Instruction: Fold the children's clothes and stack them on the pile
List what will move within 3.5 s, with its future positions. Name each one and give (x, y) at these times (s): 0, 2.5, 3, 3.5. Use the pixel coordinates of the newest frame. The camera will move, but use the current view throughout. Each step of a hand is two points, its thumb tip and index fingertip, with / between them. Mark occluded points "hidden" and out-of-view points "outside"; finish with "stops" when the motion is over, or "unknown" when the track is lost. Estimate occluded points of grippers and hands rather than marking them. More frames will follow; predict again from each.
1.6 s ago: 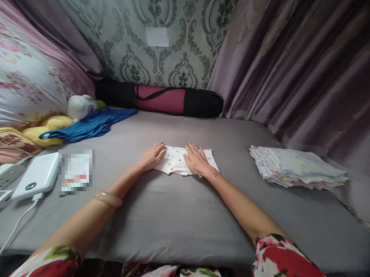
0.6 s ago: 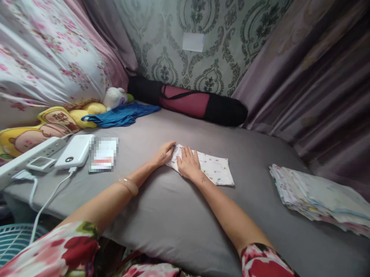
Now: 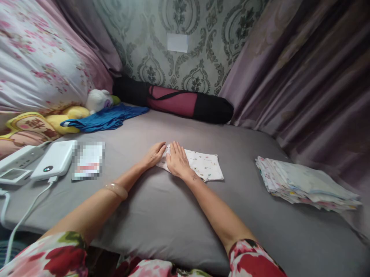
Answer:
white patterned child's top: (192, 164) (239, 164) (317, 177) (321, 181)
left hand: (166, 146)/(167, 143) (225, 144)/(218, 142) (299, 158)/(292, 157) (296, 170)/(292, 170)
right hand: (169, 154)/(172, 144) (269, 171)/(267, 173) (364, 183)/(356, 180) outside/(365, 183)

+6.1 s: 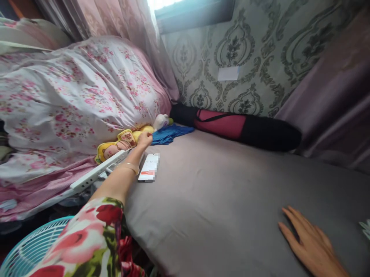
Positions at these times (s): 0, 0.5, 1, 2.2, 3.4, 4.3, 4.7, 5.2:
blue Pepsi T-shirt: (169, 134) hidden hidden (215, 175) (236, 212) (235, 213) (239, 216) (240, 218)
right hand: (284, 226)/(281, 206) (272, 223)/(273, 208) (272, 222)/(273, 208) (241, 185)/(234, 177) (329, 255)/(330, 263) (283, 205)/(277, 206) (283, 214)/(279, 218) (284, 228)/(280, 231)

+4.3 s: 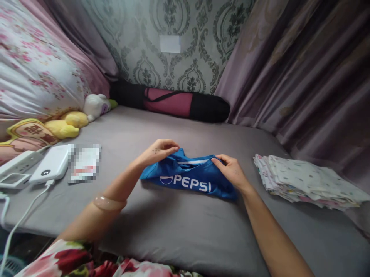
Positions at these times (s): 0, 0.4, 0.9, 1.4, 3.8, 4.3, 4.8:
blue Pepsi T-shirt: (188, 177) (190, 178) (191, 178) (188, 176) (197, 122) (194, 102) (184, 170)
left hand: (180, 150)/(181, 151) (167, 170)/(171, 161) (176, 169)/(179, 163) (175, 147)/(176, 150) (169, 64)/(169, 71) (136, 17)/(143, 14) unknown
right hand: (212, 159)/(211, 161) (212, 165)/(211, 168) (213, 174)/(212, 177) (216, 159)/(213, 161) (240, 60)/(235, 68) (296, 38)/(283, 30) (268, 75)/(254, 76)

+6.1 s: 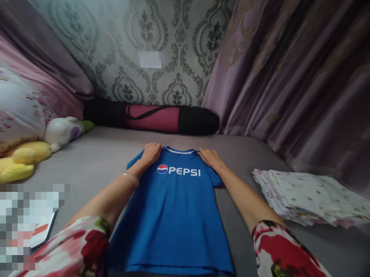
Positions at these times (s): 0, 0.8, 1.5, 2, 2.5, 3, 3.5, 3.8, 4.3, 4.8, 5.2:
blue Pepsi T-shirt: (175, 204) (174, 196) (184, 196) (183, 197) (181, 197) (181, 197) (179, 197) (179, 197) (179, 197) (179, 197) (174, 199)
left hand: (162, 148)/(159, 149) (166, 147)/(164, 147) (195, 160)/(195, 154) (197, 160)/(195, 153) (197, 160)/(195, 153) (197, 161)/(195, 153) (194, 162)/(195, 154) (195, 159)/(193, 154) (181, 206)/(183, 194) (114, 261)/(111, 231) (114, 244)/(116, 223)
right hand: (198, 153)/(198, 154) (192, 149)/(192, 150) (208, 155)/(211, 157) (211, 158)/(214, 156) (217, 157)/(217, 152) (221, 160)/(222, 162) (195, 161)/(197, 155) (215, 170)/(215, 163) (227, 236)/(219, 223) (230, 248)/(218, 242) (225, 239)/(220, 240)

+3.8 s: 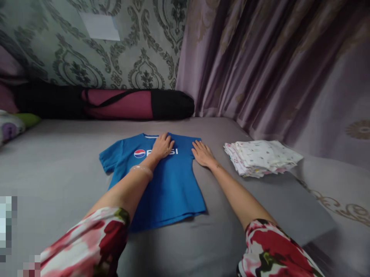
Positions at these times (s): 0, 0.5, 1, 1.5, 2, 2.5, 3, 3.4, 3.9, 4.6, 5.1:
blue Pepsi T-shirt: (162, 177) (162, 177) (162, 177) (155, 179) (155, 182) (154, 184) (156, 183) (156, 183) (158, 180) (156, 182) (155, 182)
left hand: (174, 141)/(172, 138) (162, 183)/(164, 174) (99, 244)/(91, 221) (97, 231)/(97, 213) (80, 248)/(95, 222) (79, 252)/(86, 242) (146, 211)/(145, 190) (129, 227)/(140, 207) (103, 148)/(106, 148) (126, 139)/(122, 142) (112, 141)/(110, 141)
right hand: (193, 149)/(193, 143) (202, 197)/(197, 189) (205, 205)/(196, 203) (202, 200)/(199, 202) (213, 207)/(203, 205) (213, 211)/(206, 218) (173, 177)/(175, 163) (195, 205)/(187, 189) (157, 157)/(160, 149) (131, 148)/(129, 143) (125, 148)/(130, 139)

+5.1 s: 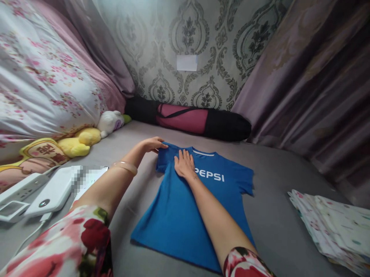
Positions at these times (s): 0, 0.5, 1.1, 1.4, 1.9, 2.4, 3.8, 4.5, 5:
blue Pepsi T-shirt: (192, 202) (195, 200) (197, 200) (199, 199) (199, 203) (199, 204) (198, 206) (199, 203) (199, 203)
left hand: (169, 149)/(166, 148) (163, 150)/(162, 149) (148, 168)/(144, 173) (148, 204)/(141, 213) (146, 214)/(141, 219) (144, 212)/(138, 221) (151, 208)/(148, 209) (179, 220)/(181, 198) (165, 221)/(169, 204)
right hand: (176, 157)/(180, 150) (172, 158)/(180, 150) (168, 161)/(168, 158) (157, 169)/(159, 165) (161, 162)/(162, 163) (160, 164)/(160, 164) (156, 259)/(148, 233) (226, 204)/(228, 188) outside/(237, 247)

